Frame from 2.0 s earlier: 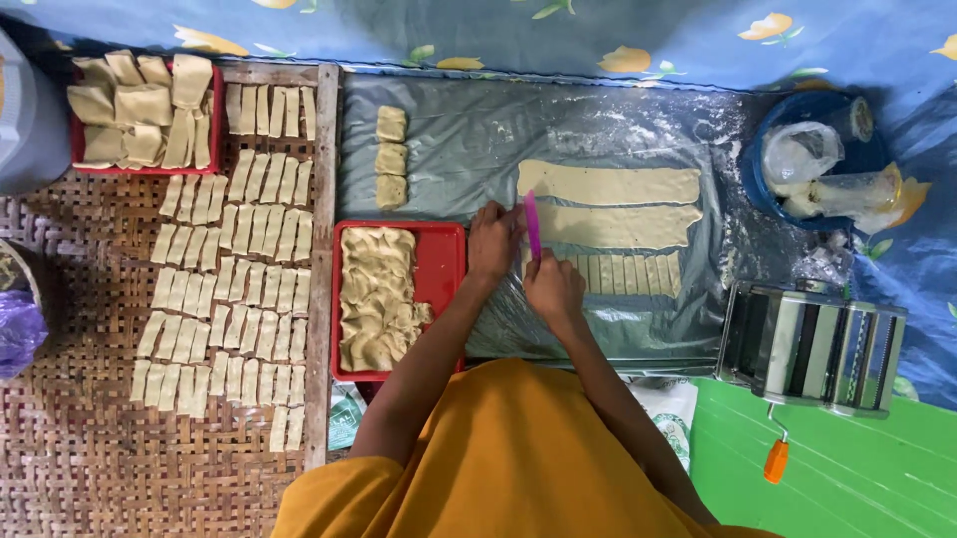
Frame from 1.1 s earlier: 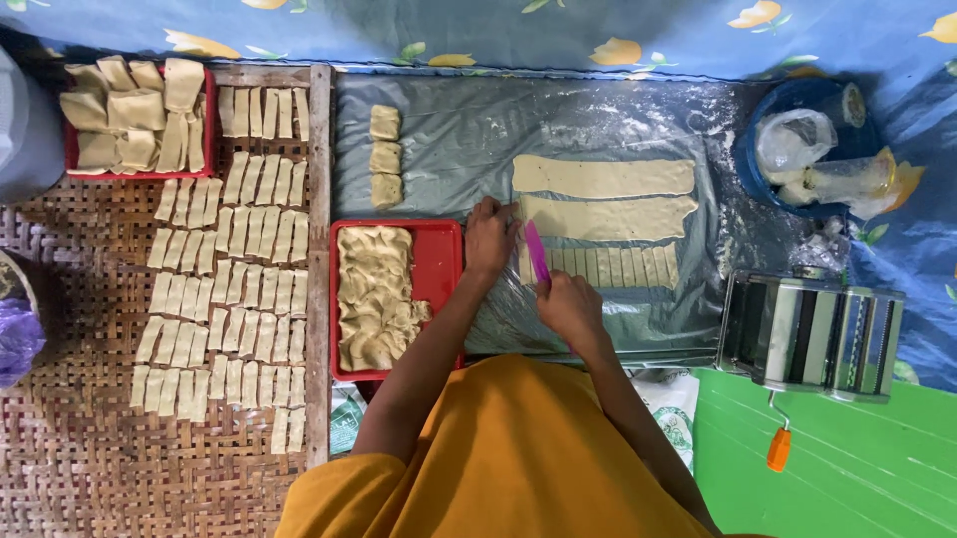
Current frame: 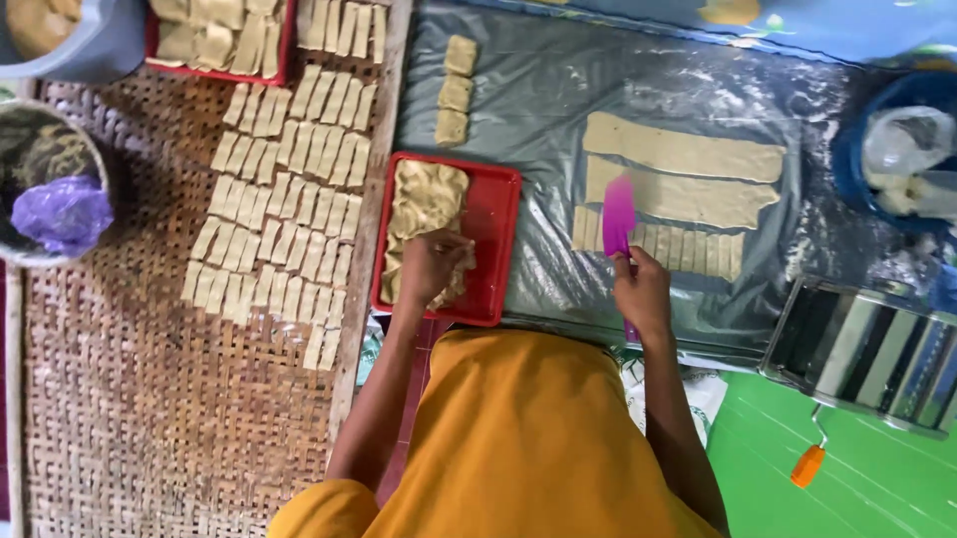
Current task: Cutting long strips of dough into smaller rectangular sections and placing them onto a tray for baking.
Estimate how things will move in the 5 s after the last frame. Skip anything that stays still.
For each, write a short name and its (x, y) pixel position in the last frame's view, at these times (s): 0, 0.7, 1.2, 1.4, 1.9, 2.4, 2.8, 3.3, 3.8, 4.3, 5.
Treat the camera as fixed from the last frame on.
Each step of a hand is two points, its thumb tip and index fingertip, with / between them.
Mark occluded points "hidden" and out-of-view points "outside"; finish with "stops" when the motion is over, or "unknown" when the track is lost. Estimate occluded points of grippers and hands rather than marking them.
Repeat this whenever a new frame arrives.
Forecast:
pink plastic knife: (618, 224) (606, 202) (598, 193) (596, 194) (593, 196) (594, 210) (594, 218) (601, 225) (601, 200) (608, 201) (598, 199)
left hand: (467, 248)/(469, 242) (460, 260)/(452, 241) (563, 210)/(570, 191) (569, 197)/(580, 172) (579, 203)/(585, 176) (575, 203)/(582, 175) (574, 217)/(582, 197) (571, 221)/(579, 201) (569, 219)/(576, 195) (580, 216)/(591, 185) (582, 213)/(588, 188)
right hand: (619, 257)/(612, 258) (606, 229)/(606, 231) (597, 228)/(600, 223) (594, 229)/(600, 224) (591, 230)/(597, 231) (594, 242)/(598, 249) (596, 247)/(602, 251) (603, 254)/(607, 258) (600, 230)/(604, 236) (610, 232)/(609, 233) (591, 235)/(597, 237)

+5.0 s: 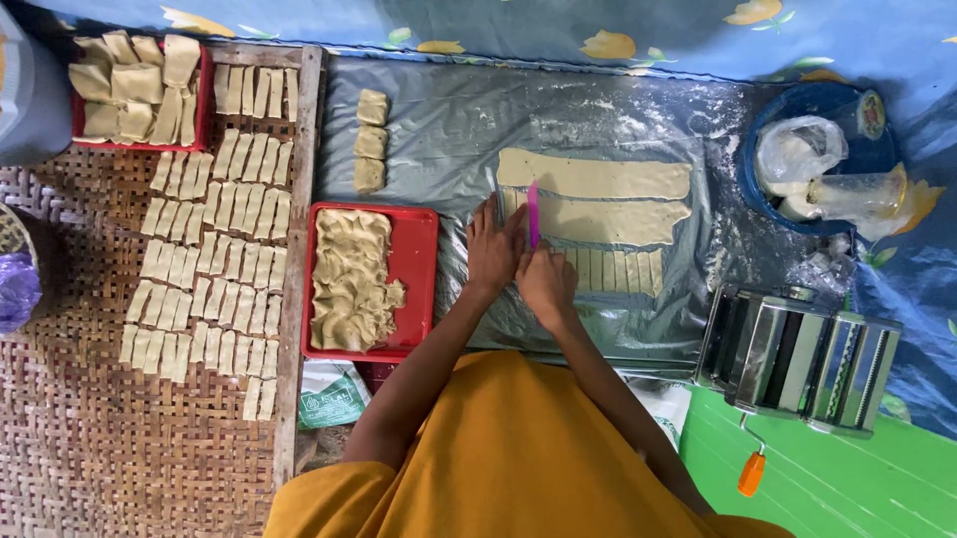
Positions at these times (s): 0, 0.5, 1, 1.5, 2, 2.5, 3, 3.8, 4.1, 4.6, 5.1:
pink plastic knife: (534, 218) (535, 234) (540, 252) (542, 216) (545, 221) (544, 220) (541, 225) (547, 243) (547, 220) stops
left hand: (520, 233)/(524, 209) (521, 232)/(525, 207) (520, 231)/(525, 205) (518, 236)/(520, 205) (533, 238)/(535, 210) (534, 238)/(535, 209) (531, 238)/(535, 211) (532, 243)/(535, 216) (531, 243)/(534, 216) (538, 244)/(544, 214) (540, 248)/(543, 214)
right hand: (529, 255)/(537, 255) (529, 276)/(540, 278) (540, 283)/(547, 287) (539, 247)/(544, 257) (547, 252)/(553, 254) (545, 252)/(552, 251) (542, 262)/(551, 264) (546, 273)/(555, 278) (545, 252)/(554, 256) stops

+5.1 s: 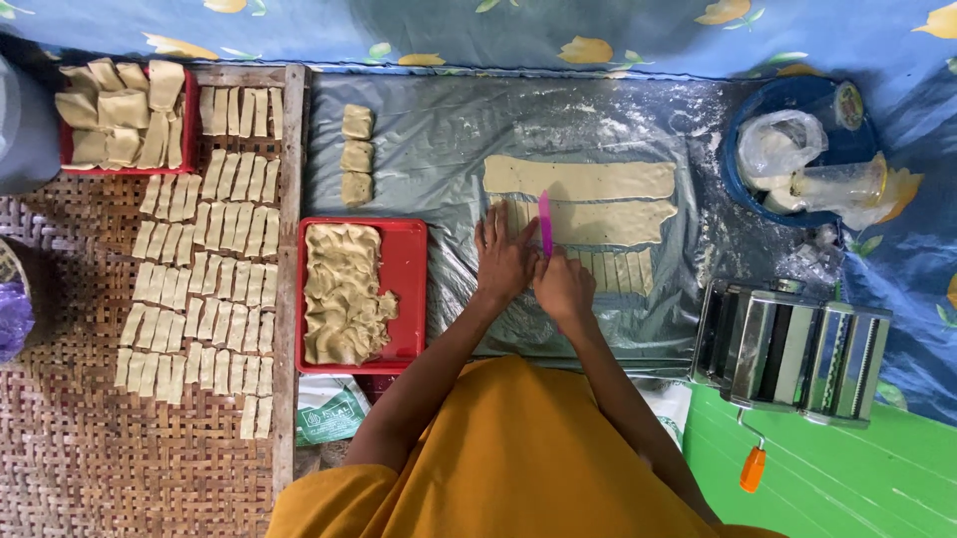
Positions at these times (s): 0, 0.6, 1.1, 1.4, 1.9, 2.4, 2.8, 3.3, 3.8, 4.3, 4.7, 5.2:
pink plastic knife: (546, 227) (547, 239) (546, 257) (545, 234) (553, 231) (554, 229) (550, 226) (555, 254) (555, 247) (561, 231) stops
right hand: (543, 262)/(553, 261) (544, 271)/(555, 276) (544, 290)/(555, 293) (541, 267)/(550, 271) (551, 261)/(560, 268) (556, 261)/(563, 259) (545, 262)/(556, 260) (551, 287)/(562, 292) (553, 281)/(563, 282) (559, 262)/(567, 267) stops

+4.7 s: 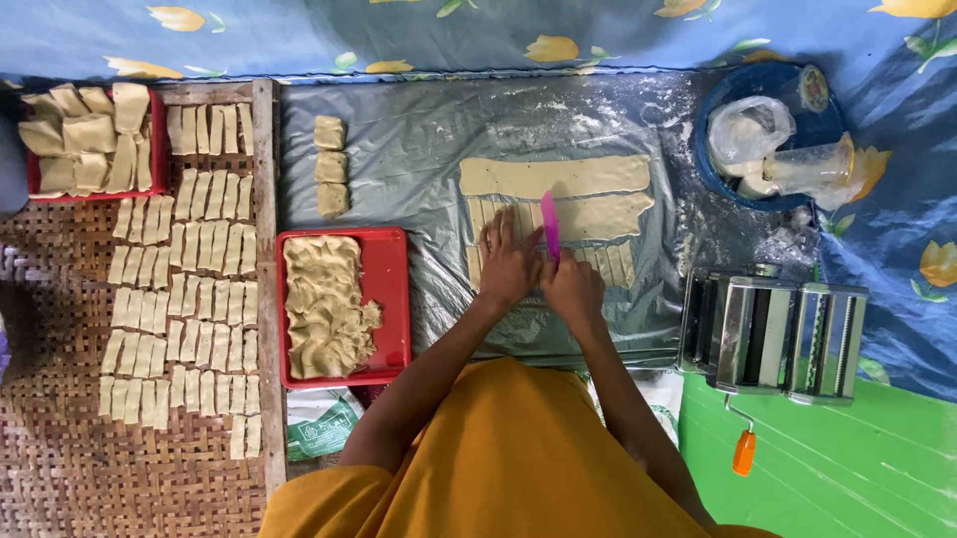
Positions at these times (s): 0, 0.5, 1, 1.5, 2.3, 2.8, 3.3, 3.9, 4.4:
pink plastic knife: (550, 227) (548, 226) (551, 251) (555, 257) (571, 218) (568, 219) (568, 221) (575, 254) (573, 221)
left hand: (540, 262)/(541, 232) (539, 259)/(540, 231) (534, 258)/(531, 231) (524, 263)/(523, 239) (557, 258)/(555, 226) stops
right hand: (551, 263)/(560, 263) (547, 263)/(556, 262) (551, 284)/(562, 287) (551, 285)/(563, 290) (573, 249)/(579, 253) (572, 252)/(576, 251) (569, 255)/(576, 256) (578, 285)/(585, 289) (572, 253)/(580, 258)

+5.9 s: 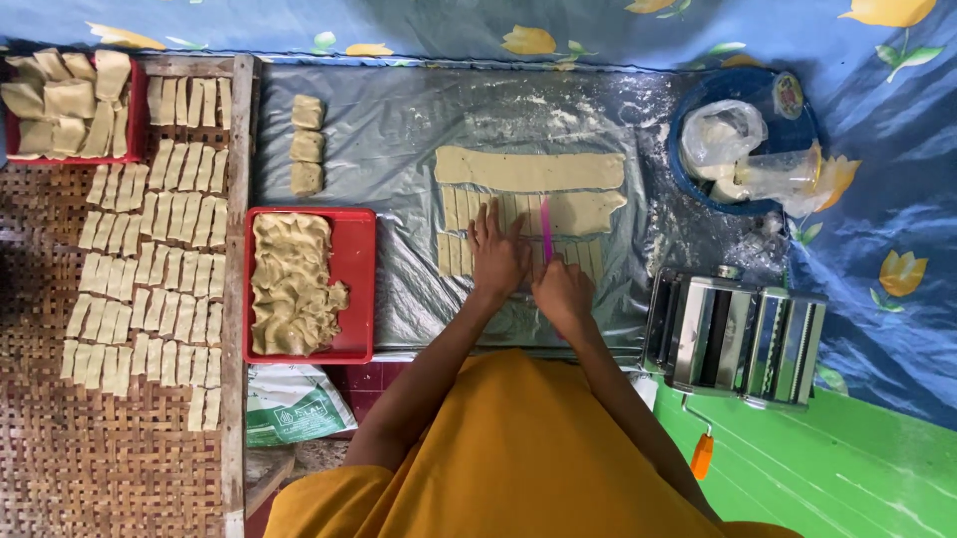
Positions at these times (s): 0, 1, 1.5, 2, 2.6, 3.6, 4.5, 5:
pink plastic knife: (547, 233) (551, 215) (551, 222) (552, 218) (556, 243) (560, 219) (558, 223) (567, 255)
left hand: (525, 247)/(523, 219) (534, 252)/(532, 223) (535, 255)/(537, 226) (538, 251)/(541, 222) stops
right hand: (543, 269)/(553, 274) (549, 248)/(555, 250) (554, 252)/(557, 252) (551, 252)/(560, 251) (554, 276)/(563, 281) (561, 249)/(568, 251) (555, 258)/(560, 269) (564, 287)/(573, 295)

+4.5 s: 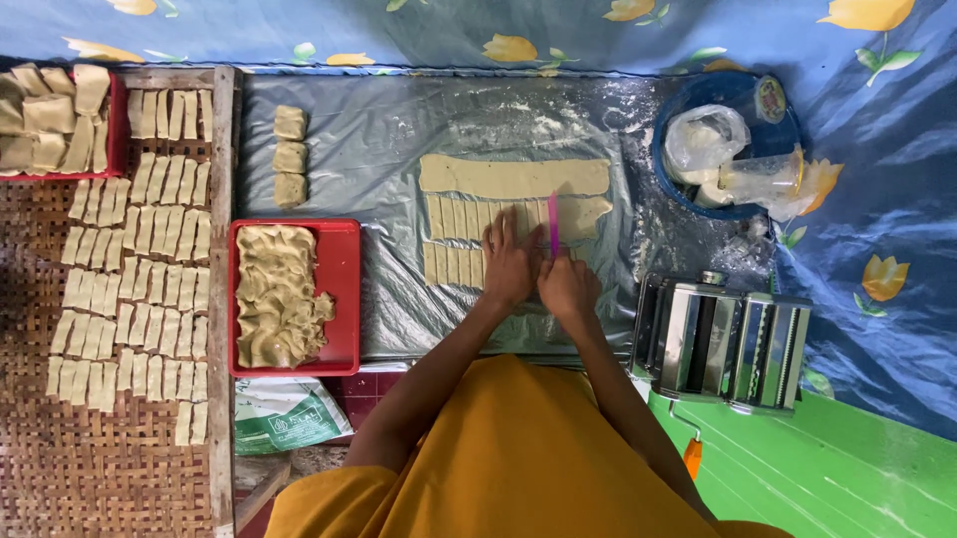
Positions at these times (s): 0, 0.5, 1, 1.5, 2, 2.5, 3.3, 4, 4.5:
pink plastic knife: (553, 227) (562, 259) (555, 227) (559, 239) (562, 261) (572, 226) (569, 225) (572, 262) (570, 229)
right hand: (551, 262)/(556, 273) (560, 291)/(569, 298) (553, 260)/(560, 269) (557, 271)/(566, 278) (564, 291)/(571, 301) (569, 260)/(577, 266) (569, 256)/(576, 261) (575, 293)/(580, 300) (569, 260)/(575, 266)

